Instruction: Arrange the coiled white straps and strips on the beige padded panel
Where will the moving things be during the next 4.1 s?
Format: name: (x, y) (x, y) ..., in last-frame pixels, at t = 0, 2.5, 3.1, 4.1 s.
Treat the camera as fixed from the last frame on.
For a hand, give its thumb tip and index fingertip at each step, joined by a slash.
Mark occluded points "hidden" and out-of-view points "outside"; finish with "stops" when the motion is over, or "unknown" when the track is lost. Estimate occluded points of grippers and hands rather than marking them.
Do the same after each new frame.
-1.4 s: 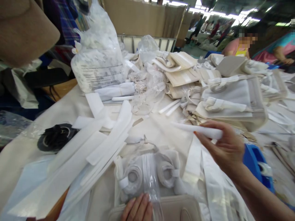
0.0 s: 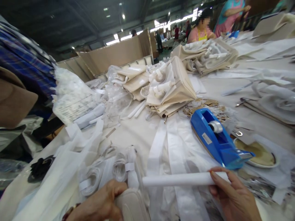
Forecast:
beige padded panel with coiled white straps: (118, 196) (109, 215) outside (118, 213)
left hand: outside/(129, 207) outside/(81, 215) outside outside

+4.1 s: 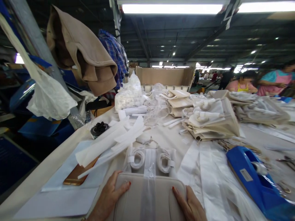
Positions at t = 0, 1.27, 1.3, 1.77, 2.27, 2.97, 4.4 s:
beige padded panel with coiled white straps: (149, 190) (153, 161) (153, 161) (153, 161) (153, 161) (153, 161) (153, 168)
flat white foam strip: hidden hidden hidden hidden hidden (118, 137) (228, 204)
right hand: (179, 204)/(171, 190) (211, 182)/(206, 179) (221, 181)/(214, 178) (241, 148)/(234, 149) (171, 141)/(170, 145) (173, 156)/(171, 159) (234, 202)/(219, 193)

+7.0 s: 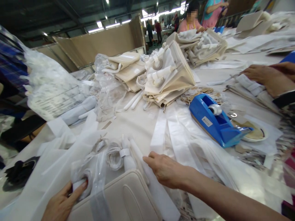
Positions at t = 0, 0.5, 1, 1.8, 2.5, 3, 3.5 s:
beige padded panel with coiled white straps: (106, 193) (107, 192) (105, 192) (110, 190) (114, 188) (104, 180) (105, 184)
flat white foam strip: (154, 184) (150, 177) (144, 165) hidden hidden hidden hidden
flat white foam strip: hidden hidden hidden (63, 189) (63, 189) (63, 189) (70, 168)
left hand: (83, 182)/(82, 185) (73, 193)/(78, 188) (83, 184)/(81, 188) unknown
right hand: (156, 170)/(146, 168) (158, 188)/(155, 195) (150, 188)/(147, 188) unknown

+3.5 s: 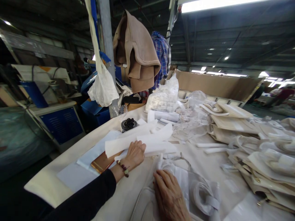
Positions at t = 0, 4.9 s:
beige padded panel with coiled white straps: (180, 200) (173, 177)

